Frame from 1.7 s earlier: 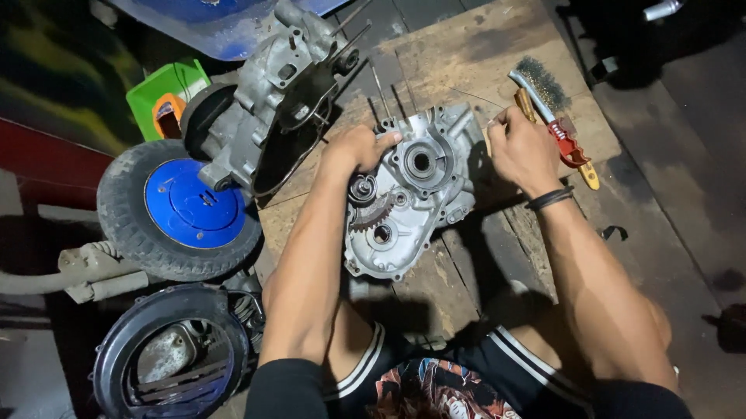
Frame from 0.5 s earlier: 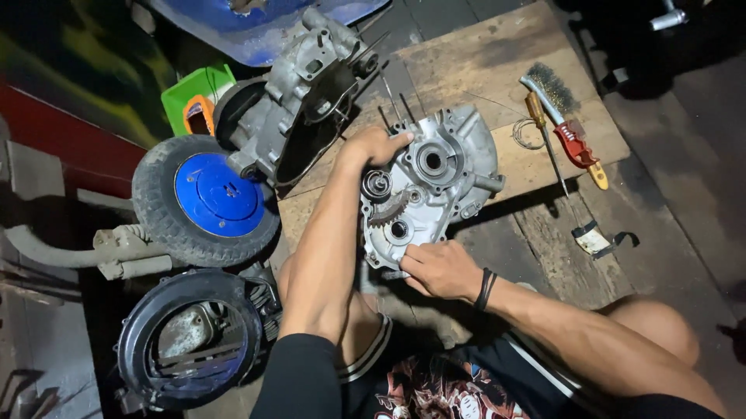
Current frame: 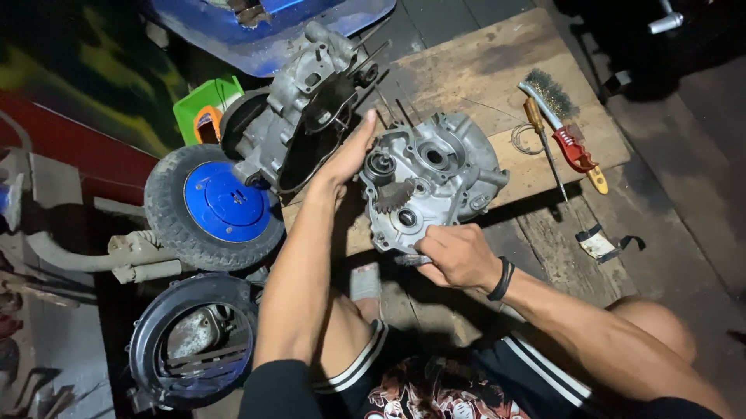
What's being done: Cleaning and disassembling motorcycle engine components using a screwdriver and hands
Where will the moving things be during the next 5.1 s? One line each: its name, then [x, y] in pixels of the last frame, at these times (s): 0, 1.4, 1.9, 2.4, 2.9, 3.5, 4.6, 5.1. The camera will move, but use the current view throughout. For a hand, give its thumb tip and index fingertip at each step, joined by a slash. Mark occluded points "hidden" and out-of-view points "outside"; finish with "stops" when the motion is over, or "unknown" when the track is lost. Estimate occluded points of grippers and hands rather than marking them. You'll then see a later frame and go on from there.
silver crankcase half with gear and bearing: [431, 184] [428, 193] [434, 194] [435, 194] [430, 192] [426, 194] [416, 196] [417, 197]
small metal scraper blade: [411, 260] [485, 171] [468, 155] [466, 153] [465, 158] [461, 158] [454, 153] [462, 161]
left hand: [375, 106]/[369, 116] [403, 186]/[378, 177] [419, 197]/[383, 179] [422, 195]/[388, 175] [416, 193]/[385, 175] [406, 198]/[380, 178] [395, 190]/[374, 179] [399, 190]/[375, 176]
right hand: [414, 257]/[427, 250] [501, 176]/[505, 170] [483, 169]/[489, 168] [485, 165]/[489, 172] [473, 170]/[480, 169] [478, 165]/[480, 171] [470, 170]/[474, 174] [477, 176]/[479, 170]

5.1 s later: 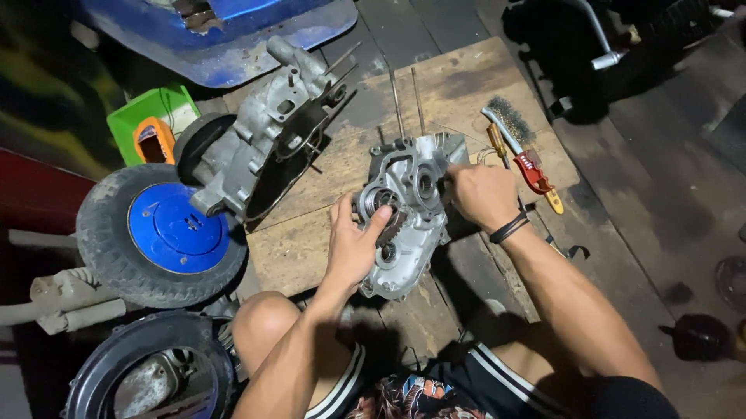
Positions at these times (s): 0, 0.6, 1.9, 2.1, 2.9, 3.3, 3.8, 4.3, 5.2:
silver crankcase half with gear and bearing: [409, 213] [416, 207] stops
small metal scraper blade: [443, 175] [548, 128] hidden hidden hidden [489, 229] [611, 142] [586, 156] [599, 186]
right hand: [457, 188]/[459, 183] [530, 145]/[520, 152] [413, 267]/[407, 271] [428, 270]/[422, 273] [405, 271]/[405, 275] [472, 232]/[470, 245] [594, 148]/[600, 149] [577, 161]/[587, 159] [588, 189]/[601, 193]

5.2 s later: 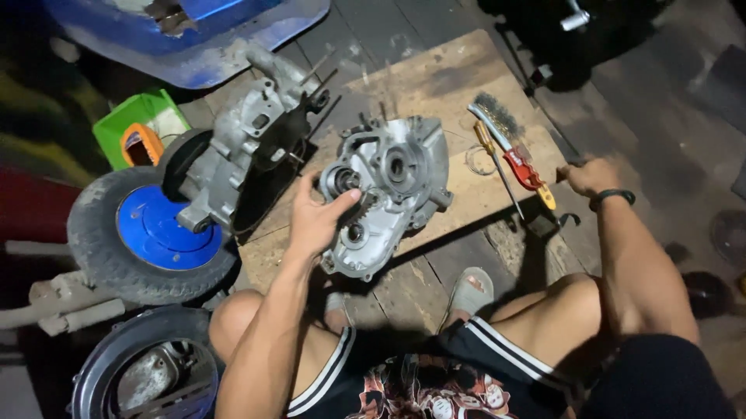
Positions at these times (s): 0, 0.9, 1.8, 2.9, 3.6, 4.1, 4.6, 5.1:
silver crankcase half with gear and bearing: [386, 193] [375, 188] [372, 189] [370, 189] [373, 189] [371, 190] [379, 175] [375, 177]
small metal scraper blade: [576, 164] hidden hidden hidden [418, 168] [419, 171] [437, 144] [431, 145]
left hand: [357, 195]/[329, 173] [364, 190]/[329, 160] [373, 199]/[334, 160] [374, 202]/[331, 145] [375, 209]/[344, 152] [373, 209]/[349, 152] [381, 178]/[362, 133] [378, 183]/[357, 133]
right hand: [564, 168]/[579, 171] [428, 175]/[434, 169] [429, 160]/[433, 164] [427, 165]/[432, 165] [424, 179]/[430, 179] [427, 168]/[434, 174] [445, 157]/[450, 155] [444, 164]/[443, 166]

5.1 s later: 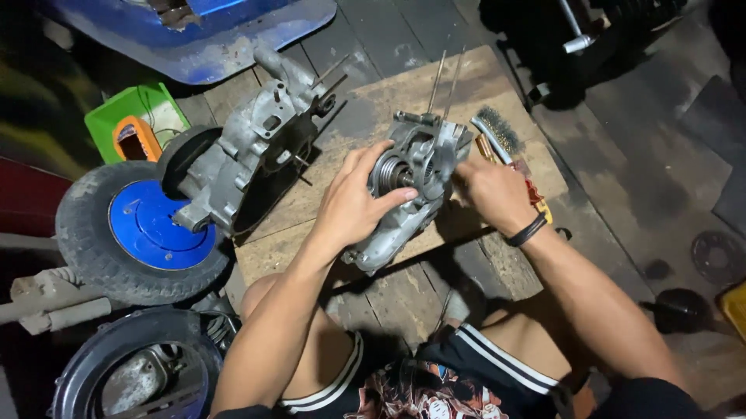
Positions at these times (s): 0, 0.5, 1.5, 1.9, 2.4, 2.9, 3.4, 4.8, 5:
silver crankcase half with gear and bearing: [410, 189] [400, 194] [390, 200] stops
small metal scraper blade: [456, 156] [450, 157] [436, 150] [428, 145] [434, 151] [424, 145] [409, 168] [413, 160] [411, 189]
left hand: [415, 196]/[392, 143] [396, 195]/[364, 143] [388, 208]/[348, 154] [387, 211]/[349, 153] [379, 211]/[341, 156] stops
right hand: [467, 175]/[465, 177] [457, 168]/[462, 160] [442, 167]/[448, 161] [434, 163]/[441, 161] [440, 164]/[451, 157] [425, 158]/[430, 152] [417, 179]/[418, 173] [422, 174]/[429, 169] [423, 193]/[425, 188]

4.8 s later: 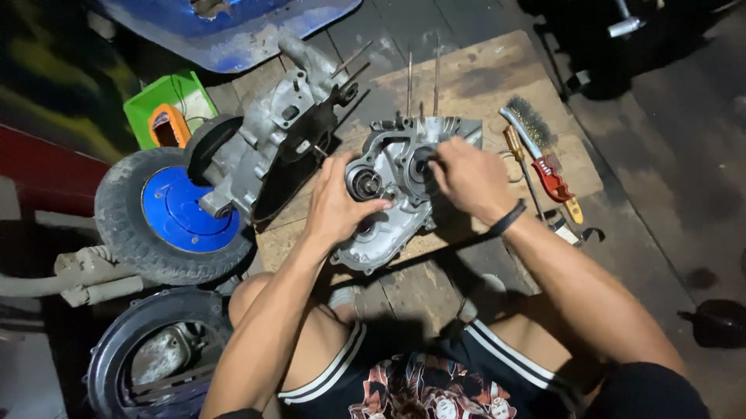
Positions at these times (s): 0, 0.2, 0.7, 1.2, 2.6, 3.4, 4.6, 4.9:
small metal scraper blade: [429, 157] [426, 186] [443, 157] [433, 159] [436, 141] [437, 146] [430, 142] [435, 148]
right hand: [438, 171]/[445, 166] [438, 190]/[441, 186] [458, 166]/[459, 170] [448, 156]/[450, 162] [440, 157]/[453, 156] [440, 158]/[450, 154] [435, 161]/[447, 159] [445, 147]/[453, 151]

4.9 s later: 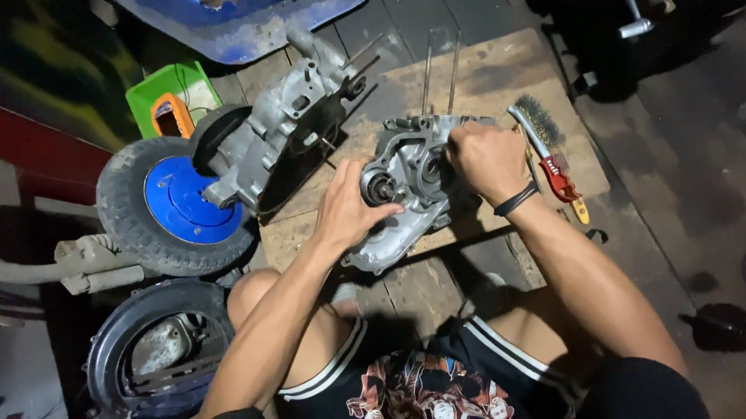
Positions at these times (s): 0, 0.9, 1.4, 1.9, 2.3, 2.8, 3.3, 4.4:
silver crankcase half with gear and bearing: [409, 191] [413, 191] [411, 191] [414, 190] [414, 187] [414, 188] [415, 189] [426, 187]
small metal scraper blade: [443, 147] [453, 143] [453, 144] [460, 146] [460, 147] [464, 149] [464, 151] [471, 161]
left hand: [403, 214]/[372, 159] [405, 211]/[374, 158] [407, 211]/[377, 158] [408, 208]/[376, 157] [406, 206]/[374, 155] [407, 206]/[375, 154] [409, 204]/[375, 154] [419, 211]/[392, 153]
right hand: [454, 147]/[461, 151] [465, 150]/[469, 157] [470, 153]/[470, 161] [470, 162]/[472, 159] [468, 158]/[470, 154] [475, 157]/[473, 157] [476, 163]/[477, 161] [480, 168]/[485, 173]

